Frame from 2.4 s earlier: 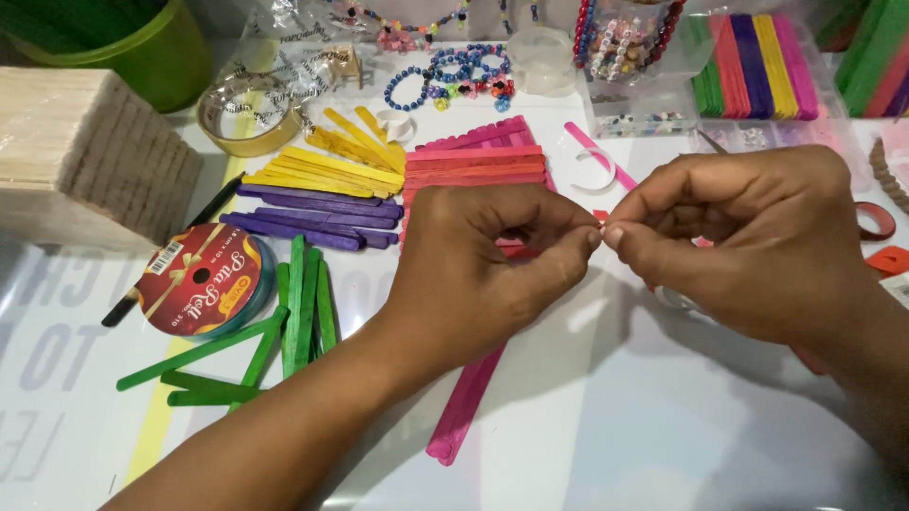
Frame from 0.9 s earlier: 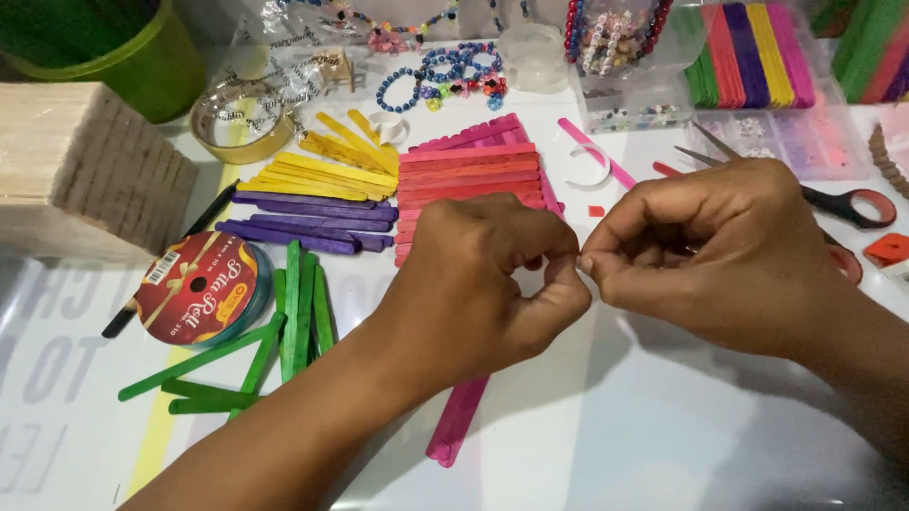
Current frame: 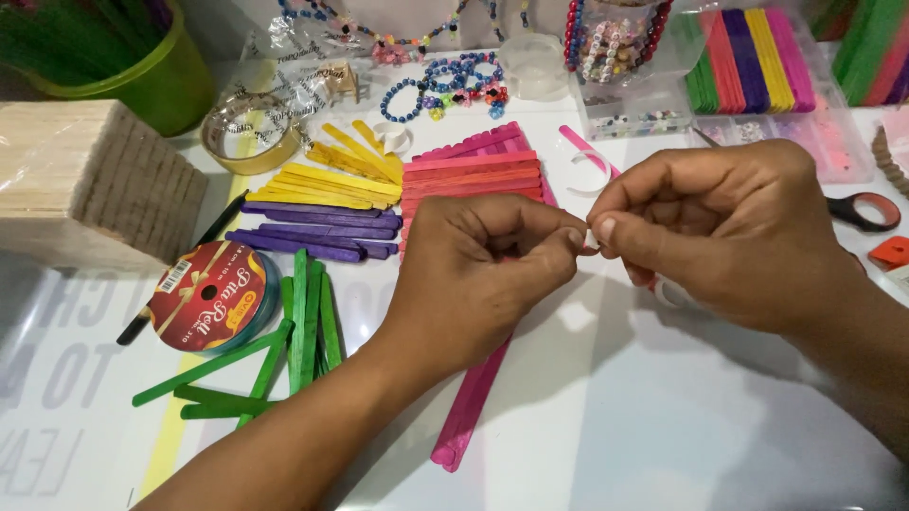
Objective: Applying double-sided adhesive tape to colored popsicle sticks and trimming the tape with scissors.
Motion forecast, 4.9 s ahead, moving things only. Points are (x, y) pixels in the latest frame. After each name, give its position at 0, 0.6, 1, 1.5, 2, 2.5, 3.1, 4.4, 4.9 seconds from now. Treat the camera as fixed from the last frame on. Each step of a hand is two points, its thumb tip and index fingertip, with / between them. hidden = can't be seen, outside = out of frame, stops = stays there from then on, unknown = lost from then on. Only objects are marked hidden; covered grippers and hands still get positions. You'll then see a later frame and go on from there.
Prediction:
white tape backing scrap: (591, 240) (594, 225) (586, 229) (580, 235) (592, 228) (596, 242) (598, 234) (598, 223) (614, 218)
left hand: (567, 245)/(586, 243) (580, 231)/(592, 227) (581, 231)/(582, 235) (566, 239)/(577, 243) (584, 237)/(588, 226) (586, 246)/(586, 234) (589, 238)/(583, 228) (581, 236)/(585, 196) (578, 233)/(589, 202)
right hand: (595, 227)/(597, 222) (610, 206)/(602, 204) (585, 222)/(592, 211) (587, 226)/(602, 227) (597, 213)/(610, 217) (598, 219)/(615, 224) (603, 221)/(607, 221) (605, 228)/(612, 223) (618, 222)/(621, 216)

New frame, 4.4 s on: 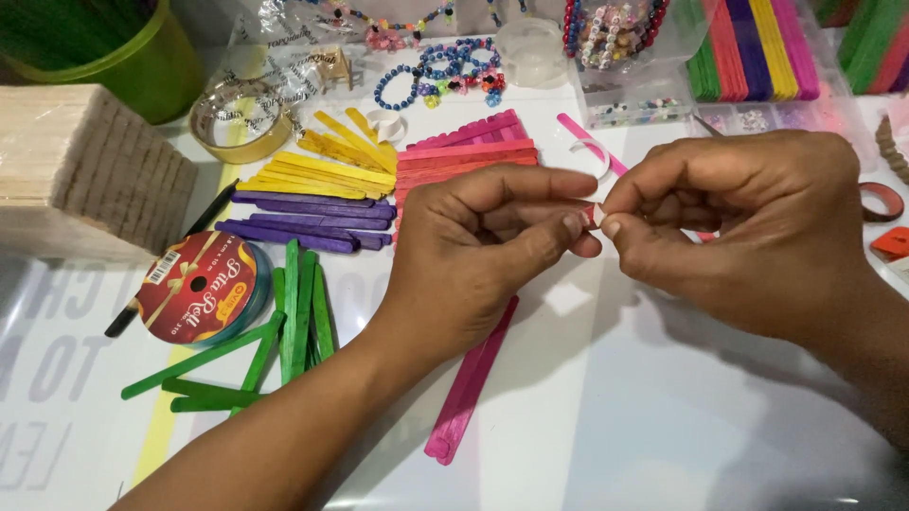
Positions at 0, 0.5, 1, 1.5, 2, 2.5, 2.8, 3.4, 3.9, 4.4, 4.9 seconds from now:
short red popsicle stick piece: (588, 216) (592, 212) (590, 212) (588, 212) (587, 214) (594, 228) (604, 241) (615, 244) (604, 226) (592, 234) (603, 224)
white tape backing scrap: (599, 213) (616, 208) (623, 206) (619, 213) hidden hidden hidden hidden hidden hidden hidden
left hand: (582, 225)/(586, 184) (579, 223)/(590, 190) (576, 216)/(589, 191) (572, 212)/(587, 189) (580, 215)/(584, 195) (590, 232)/(596, 190) (601, 249)/(593, 238) (603, 239)/(608, 254) (583, 232)/(608, 245) (581, 254)/(592, 259) (600, 233)/(594, 245)
right hand: (606, 217)/(613, 213) (620, 211)/(623, 206) (630, 204)/(626, 205) (628, 209)/(627, 217) (608, 270)/(610, 287) (616, 221)/(612, 215) (605, 239)/(608, 233) (605, 243)/(618, 247) (611, 225)/(617, 225) (598, 234)/(604, 235) (601, 217)/(614, 223)

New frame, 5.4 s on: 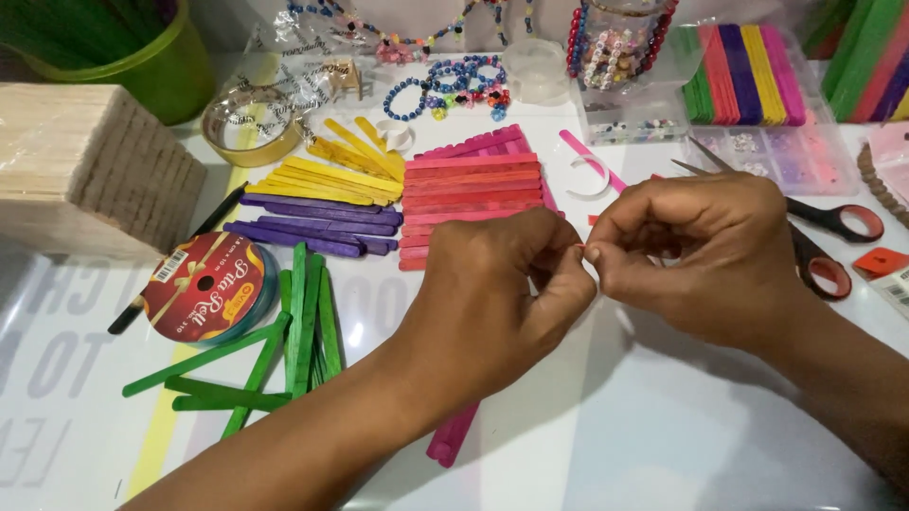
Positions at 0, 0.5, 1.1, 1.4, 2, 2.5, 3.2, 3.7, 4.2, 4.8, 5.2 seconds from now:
white double-sided tape roll: (698, 288) (698, 288) (698, 288) (698, 288) (698, 288) hidden hidden (699, 261) (677, 248) (669, 271) (664, 275)
short red popsicle stick piece: (584, 251) (618, 210) (634, 196) (623, 210) (610, 226) (594, 253) (587, 250) (563, 216) (580, 251) (607, 276) (610, 265)
small red square stick offcut: (646, 286) (646, 286) (646, 286) (646, 286) (646, 286) (646, 286) (646, 286) (646, 286) (671, 304) (669, 308) (670, 360)
left hand: (580, 254)/(561, 277) (529, 231)/(509, 254) (402, 335)/(368, 343) (402, 325)/(365, 335) (418, 316)/(388, 314) (542, 226)/(564, 221) (578, 248)/(589, 243) (558, 217)/(561, 211) (574, 247)/(577, 247) (603, 274)/(606, 275) (602, 264)/(609, 261)
right hand: (592, 246)/(598, 253) (620, 207)/(637, 214) (640, 188)/(650, 193) (629, 202)/(640, 210) (616, 222)/(626, 222) (606, 254)/(603, 251) (592, 250)/(602, 256) (671, 299)/(668, 266) (705, 301)/(690, 283) (696, 338)/(673, 304) (663, 311)/(609, 253)

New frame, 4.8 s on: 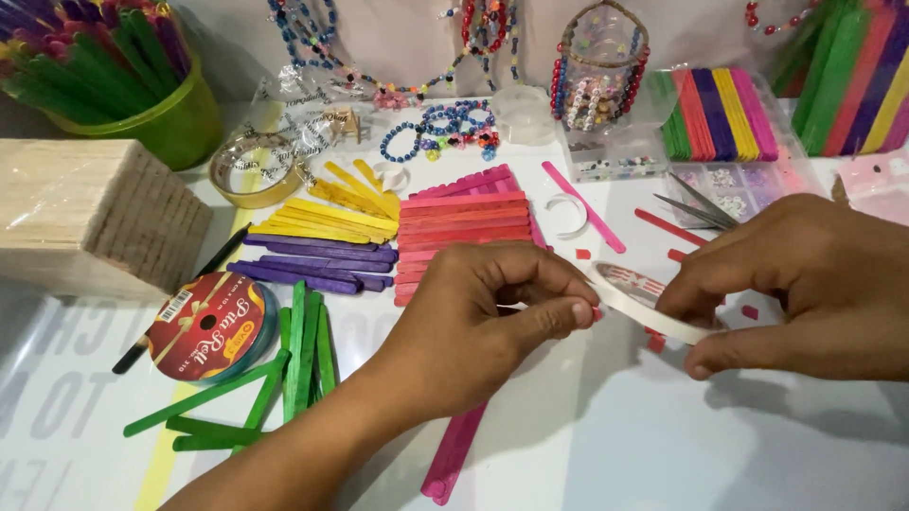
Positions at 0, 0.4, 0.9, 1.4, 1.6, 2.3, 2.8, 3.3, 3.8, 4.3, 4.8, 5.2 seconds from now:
white double-sided tape roll: (656, 305) (651, 309) (671, 276) (679, 288) (684, 297) (690, 306) (683, 310) (688, 314) (695, 317) (691, 296) (678, 289) (673, 306)
short red popsicle stick piece: (595, 312) (599, 301) (585, 279) (603, 300) (607, 318) (603, 316) (605, 319) (608, 331) (608, 338) (609, 299) hidden hidden
small red square stick offcut: (656, 342) (662, 394) stops
left hand: (591, 310)/(595, 311) (590, 301)/(597, 297) (578, 278)/(583, 274) (594, 302)/(612, 294) (600, 323)/(618, 300) (595, 326)/(612, 307) (596, 328)/(612, 307) (598, 334)/(613, 312) (602, 350)/(619, 325) (599, 304)/(612, 300) (594, 285)/(597, 282) (584, 311)/(600, 324)
right hand: (688, 369)/(664, 335) (654, 343)/(601, 287) (624, 266)/(623, 268) (614, 303)/(627, 298) (622, 314)/(633, 308) (616, 321)/(633, 320) (611, 329)/(628, 325) (610, 330)/(634, 331) (615, 333)/(639, 340) (624, 305)/(625, 306) (614, 283)/(623, 277) (623, 310)/(623, 313)

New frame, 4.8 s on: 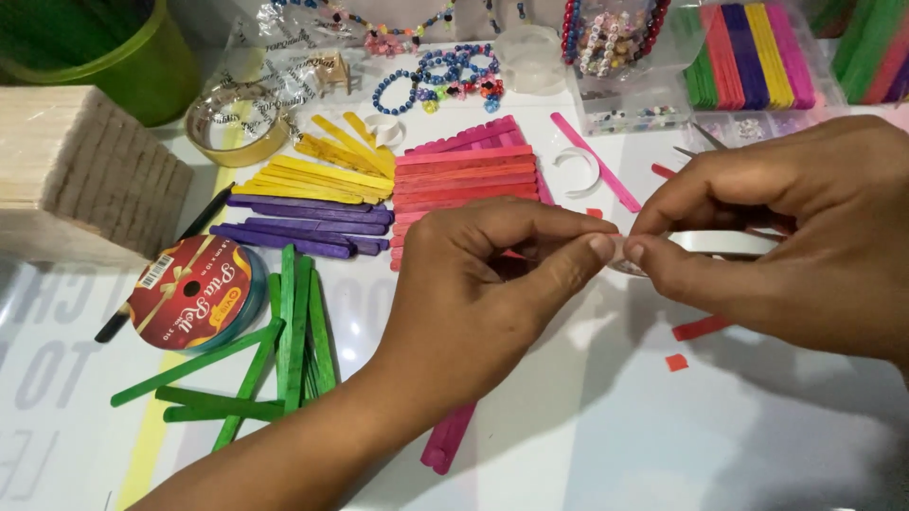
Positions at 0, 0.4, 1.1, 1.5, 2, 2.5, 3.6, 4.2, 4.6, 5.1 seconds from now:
white double-sided tape roll: (707, 247) (702, 266) (667, 255) (680, 257) (672, 246) (514, 85) (499, 65) (452, 26) (482, 48) (576, 111)
black and red scissors: (704, 145) (704, 145) (704, 145) (704, 145) (704, 145) (780, 199) hidden (583, 281) (576, 278) (595, 277)
left hand: (606, 244)/(608, 241) (594, 274)/(611, 289) (582, 236)/(584, 258) (599, 245)/(594, 269) (601, 241)/(599, 255) (451, 116)/(467, 126) (446, 107)/(460, 126) (411, 85)/(429, 107) (432, 103)/(456, 124) (513, 170)/(529, 186)
right hand: (626, 244)/(637, 237) (635, 273)/(636, 276) (613, 256)/(614, 240) (621, 263)/(606, 226) (663, 294)/(624, 202) (833, 244)/(856, 183) unknown

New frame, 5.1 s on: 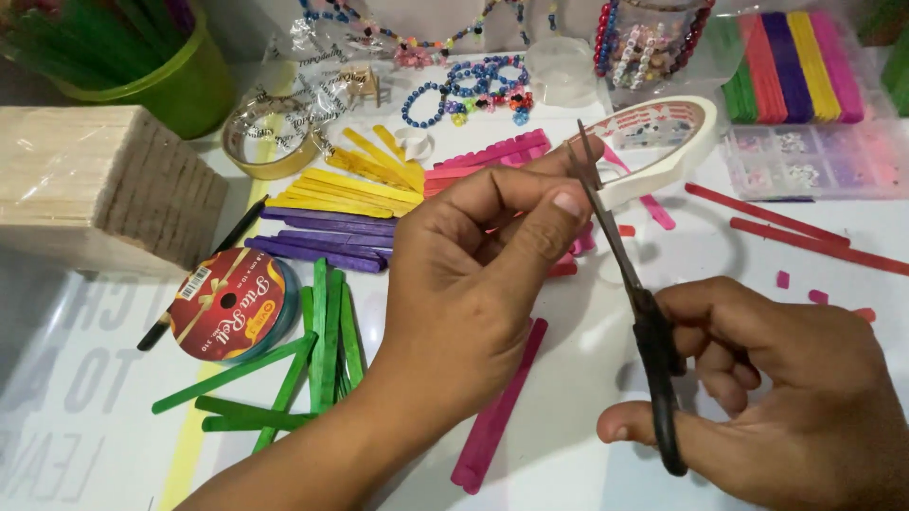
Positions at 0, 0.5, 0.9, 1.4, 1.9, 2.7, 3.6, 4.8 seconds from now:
white double-sided tape roll: (650, 149) (672, 172) (674, 178) (604, 188) (656, 217) (701, 259) (746, 323) (746, 323)
black and red scissors: (642, 301) (651, 306) (656, 310) (811, 313) (793, 248) (683, 191) stops
left hand: (573, 200)/(587, 215) (599, 227)/(607, 234) (607, 233)/(614, 243) (575, 213)/(585, 223) (604, 237)/(615, 254) (616, 246)/(620, 268) (631, 262)/(631, 281) (619, 271)/(601, 290)
right hand: (602, 434)/(642, 319) (596, 426)/(642, 306) (605, 422)/(646, 334) (834, 479)/(772, 331) (792, 340)/(872, 280) (761, 336)/(742, 311) (630, 285)/(644, 261) (625, 280)/(635, 277)

